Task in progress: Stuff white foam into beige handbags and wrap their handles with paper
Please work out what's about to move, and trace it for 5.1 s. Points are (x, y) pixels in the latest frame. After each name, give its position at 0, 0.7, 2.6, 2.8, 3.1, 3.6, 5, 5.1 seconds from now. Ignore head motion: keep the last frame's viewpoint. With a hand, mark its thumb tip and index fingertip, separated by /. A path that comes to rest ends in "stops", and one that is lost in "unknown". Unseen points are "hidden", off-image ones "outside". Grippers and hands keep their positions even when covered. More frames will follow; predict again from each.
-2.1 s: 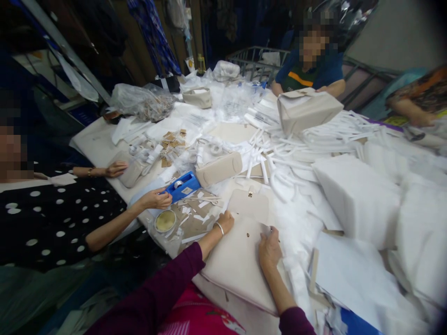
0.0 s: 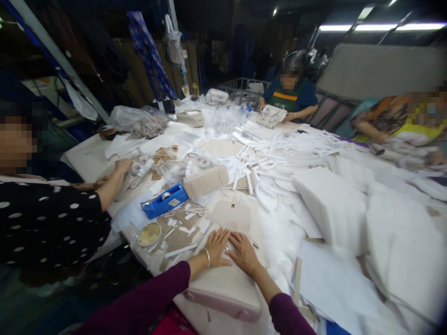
thin white foam sheet: hidden hidden hidden hidden hidden (329, 208) (226, 236) (226, 236)
right hand: (227, 251)/(227, 236) (226, 229)/(219, 222) (319, 286)/(314, 289) (364, 288)/(352, 275) (337, 255)/(322, 241) (338, 242)/(333, 243) (224, 262)/(219, 263) (223, 261)/(218, 263)

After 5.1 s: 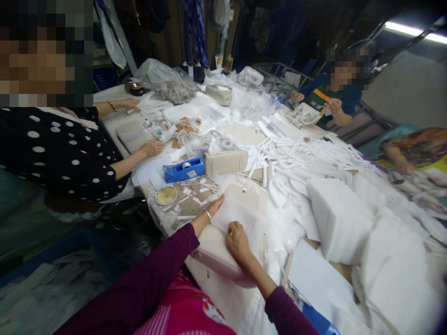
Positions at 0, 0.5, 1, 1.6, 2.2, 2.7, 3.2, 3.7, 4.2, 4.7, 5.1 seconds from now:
beige handbag: (230, 241) (230, 240) (232, 236) (234, 239) (235, 239) (233, 235) (237, 226) (238, 217) (239, 220) (234, 234) (231, 235)
thin white foam sheet: (238, 215) (236, 214) (233, 218) (233, 231) (235, 233) (234, 231) (236, 228) (236, 224) (240, 225) (239, 231) (234, 230)
white foam strip: hidden hidden hidden hidden hidden hidden hidden hidden (289, 195) (306, 219) (239, 203)
left hand: (227, 199)/(229, 205) (222, 210)/(223, 201) (223, 201)/(226, 196) (238, 215)/(236, 207) (241, 216)/(236, 208) (233, 208)/(233, 208) (232, 212)/(236, 209) (236, 216)/(239, 211) (236, 216)/(239, 210) stops
right hand: (232, 235)/(227, 235) (238, 224)/(237, 213) (234, 222)/(234, 211) (245, 218)/(247, 215) (245, 217)/(250, 216) (250, 219)/(245, 215) (249, 219)/(245, 215) (248, 221)/(245, 215) (292, 196)/(292, 201) (311, 217)/(314, 215) (252, 209)/(247, 207)

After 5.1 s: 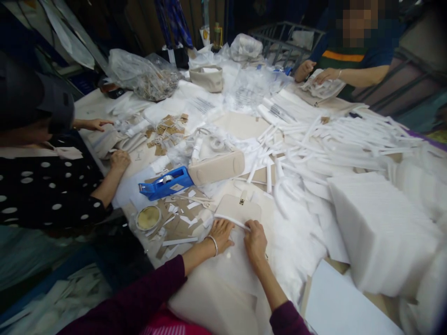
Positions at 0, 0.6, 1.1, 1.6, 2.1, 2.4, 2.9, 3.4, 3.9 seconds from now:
beige handbag: (223, 268) (222, 270) (222, 269) (222, 281) (216, 297) (217, 291) (224, 292) stops
thin white foam sheet: (227, 262) (226, 263) (227, 261) (230, 266) (223, 282) (224, 276) (229, 277) (228, 279) hidden
left hand: (234, 244)/(234, 229) (233, 244)/(232, 229) (230, 246)/(235, 234) (228, 248)/(233, 234) (215, 265)/(227, 245) (212, 261)/(216, 232) stops
right hand: (250, 230)/(244, 226) (237, 236)/(238, 234) (248, 217)/(244, 210) (237, 207)/(243, 210) (223, 263)/(225, 265) (224, 266)/(231, 270) (227, 266)/(235, 264) (223, 272)/(232, 270) (228, 259)/(228, 262)

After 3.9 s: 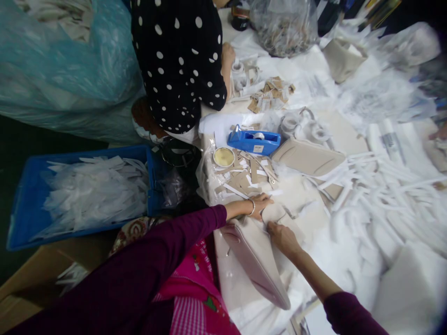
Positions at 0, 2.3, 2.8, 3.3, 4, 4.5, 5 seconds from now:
beige handbag: (260, 249) (290, 238) (261, 234) (265, 239) (264, 243) (265, 245) (267, 241)
right hand: (273, 230)/(270, 233) (352, 269)/(365, 254) (286, 232)/(296, 217) (301, 262)/(296, 247) (272, 242)/(268, 233) (275, 235)/(267, 231) (270, 234)/(268, 231)

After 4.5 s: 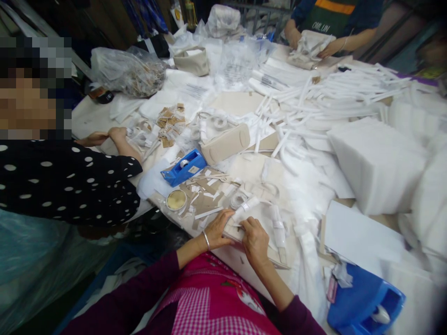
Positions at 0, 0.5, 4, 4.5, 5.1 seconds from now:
small metal thread snips: hidden hidden hidden (252, 250) (248, 263)
left hand: (234, 245)/(236, 214) (232, 236)/(234, 214) unknown

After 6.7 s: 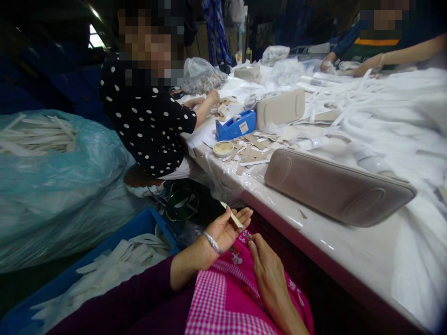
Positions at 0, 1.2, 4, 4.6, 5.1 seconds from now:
beige handbag: (339, 179) (339, 179) (339, 179) (324, 183) (325, 183)
left hand: (231, 207)/(236, 211) (239, 220)/(241, 222) (260, 164)/(262, 156) (293, 155)/(287, 136) (291, 154)/(288, 141)
right hand: (250, 242)/(248, 251) (245, 242)/(243, 237) unknown

